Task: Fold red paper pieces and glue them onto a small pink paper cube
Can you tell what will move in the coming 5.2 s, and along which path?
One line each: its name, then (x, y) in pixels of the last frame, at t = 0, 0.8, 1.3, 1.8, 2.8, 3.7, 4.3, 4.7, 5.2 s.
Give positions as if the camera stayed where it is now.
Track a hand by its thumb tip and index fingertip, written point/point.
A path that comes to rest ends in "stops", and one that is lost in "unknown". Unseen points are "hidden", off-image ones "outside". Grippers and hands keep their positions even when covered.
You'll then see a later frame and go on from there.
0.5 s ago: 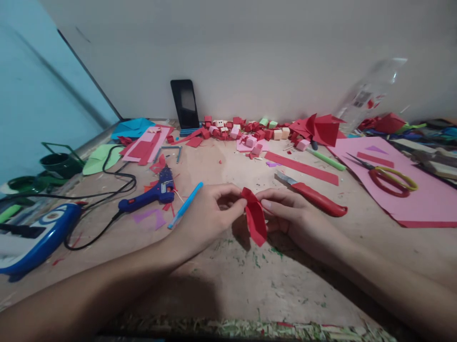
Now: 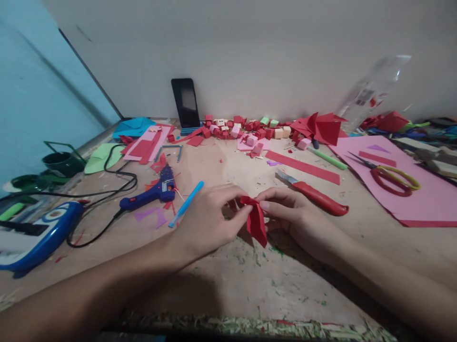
folded red paper piece: (256, 220) (254, 217) (258, 217) (257, 217) (258, 221) (257, 216) (265, 228) (257, 232) (271, 226)
left hand: (249, 206)/(252, 211) (241, 207)/(239, 221) (244, 210)/(243, 219) (246, 208)/(246, 217) (248, 213)/(247, 223) (246, 204)/(246, 214) (254, 210)/(258, 216) (249, 213)/(247, 223) (257, 207)/(260, 217)
right hand: (258, 203)/(258, 205) (252, 211)/(247, 205) (254, 205)/(248, 210) (254, 210)/(252, 222) (258, 220)/(256, 234) (254, 207)/(252, 217) (263, 206)/(259, 207) (257, 217)/(251, 220) (258, 209)/(256, 218)

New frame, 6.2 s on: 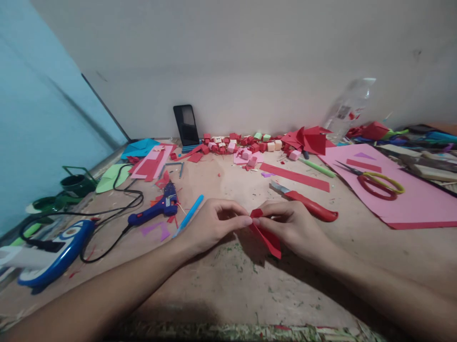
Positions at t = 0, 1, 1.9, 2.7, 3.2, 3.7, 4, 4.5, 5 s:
folded red paper piece: (265, 234) (257, 236) (250, 233) (256, 234) (251, 239) (253, 246) (255, 247) (258, 247) (250, 241)
left hand: (254, 223)/(252, 225) (247, 223)/(251, 223) (244, 215)/(246, 219) (249, 221)/(252, 226) (244, 222)/(249, 222) (249, 228)/(252, 229) (249, 231)/(253, 232) (250, 232)/(253, 233) (246, 220)/(251, 226)
right hand: (253, 219)/(254, 232) (252, 218)/(250, 223) (251, 217)/(253, 218) (251, 215)/(255, 217) (248, 218)/(250, 220) (248, 224)/(254, 226) (248, 223)/(253, 226) stops

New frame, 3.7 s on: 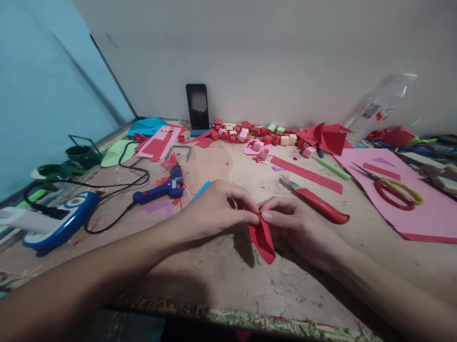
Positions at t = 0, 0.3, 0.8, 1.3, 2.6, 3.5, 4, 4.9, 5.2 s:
folded red paper piece: (262, 237) (264, 239) (268, 239) (258, 232) (257, 230) (262, 220) (263, 217) (265, 202) (257, 201)
left hand: (258, 219)/(262, 221) (259, 222)/(262, 223) (260, 223)/(262, 225) (255, 211)/(260, 217) (253, 212)/(255, 216) (268, 218)/(257, 235) (264, 222)/(250, 240) (262, 214)/(249, 226) (259, 209)/(250, 215)
right hand: (260, 215)/(264, 218) (260, 214)/(263, 218) (259, 213)/(262, 217) (259, 208)/(260, 216) (258, 211)/(251, 209) (255, 227)/(248, 205) (253, 228)/(250, 223) (263, 215)/(261, 221) (262, 209)/(256, 217)

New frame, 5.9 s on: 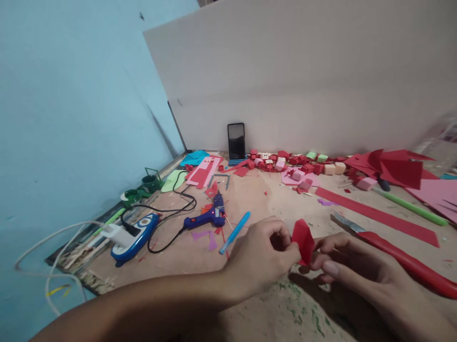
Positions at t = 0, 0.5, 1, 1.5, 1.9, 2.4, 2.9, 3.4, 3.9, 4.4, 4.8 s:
folded red paper piece: (303, 241) (307, 243) (313, 242) (314, 243) (316, 245) (318, 249) (315, 242) (318, 243) (316, 241) (317, 245) (325, 253)
left hand: (294, 251)/(285, 255) (311, 259)/(296, 263) (315, 260)/(305, 261) (312, 255)/(310, 259) (315, 259)/(314, 265) (320, 264)/(321, 270) (313, 252)/(312, 252) (313, 251)/(309, 251) (310, 251)/(312, 257) (312, 254)/(313, 259) (317, 257)/(312, 260)
right hand: (315, 260)/(318, 262) (312, 258)/(318, 258) (319, 250)/(322, 250) (320, 252)/(323, 250) (320, 251)/(323, 256) (320, 251)/(319, 255) (319, 248)/(321, 250) (319, 256)/(308, 243) (315, 257)/(306, 242) (316, 259)/(303, 245) (319, 249)/(314, 253)

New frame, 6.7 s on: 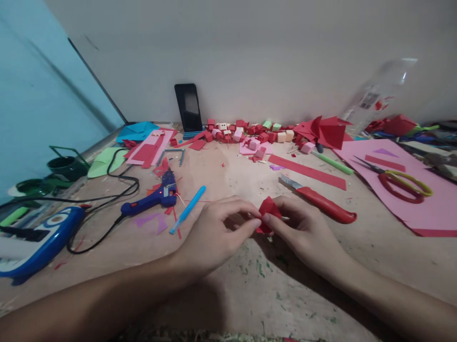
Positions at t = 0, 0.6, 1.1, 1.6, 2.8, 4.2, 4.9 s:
folded red paper piece: (268, 213) (265, 213) (264, 212) (261, 208) (259, 209) (259, 225) (264, 216)
left hand: (259, 221)/(266, 225) (261, 222)/(263, 229) (254, 214)/(256, 218) (256, 214)/(257, 217) (255, 217)/(255, 216) (254, 217)/(256, 219) (262, 224)/(259, 221)
right hand: (262, 214)/(261, 223) (258, 221)/(262, 231) (258, 222)/(253, 223) (257, 223)/(270, 206) (262, 214)/(261, 220) (266, 218)/(258, 221) (263, 210)/(263, 211)

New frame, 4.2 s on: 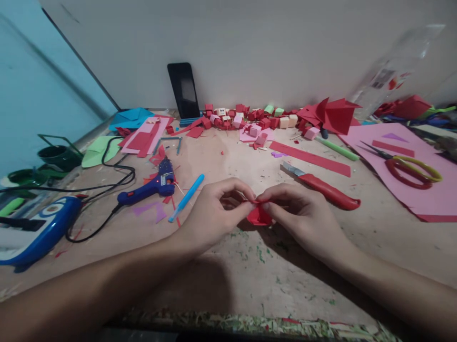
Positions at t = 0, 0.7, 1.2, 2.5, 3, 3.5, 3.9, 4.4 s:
folded red paper piece: (259, 213) (265, 203) (260, 211) (270, 206) (268, 207) (267, 210) (268, 211) (267, 213)
left hand: (253, 205)/(255, 206) (262, 212)/(258, 209) (257, 207)/(257, 213) (269, 219)/(264, 215) (265, 210)/(262, 206) (266, 215)/(264, 206) (268, 219)/(266, 208) (266, 211)/(261, 209)
right hand: (266, 205)/(258, 209) (264, 198)/(263, 198) (262, 207)/(253, 211) (259, 207)/(265, 211) (264, 207)/(263, 210) (266, 209)/(266, 212) (269, 209)/(265, 213) (263, 210)/(264, 219)

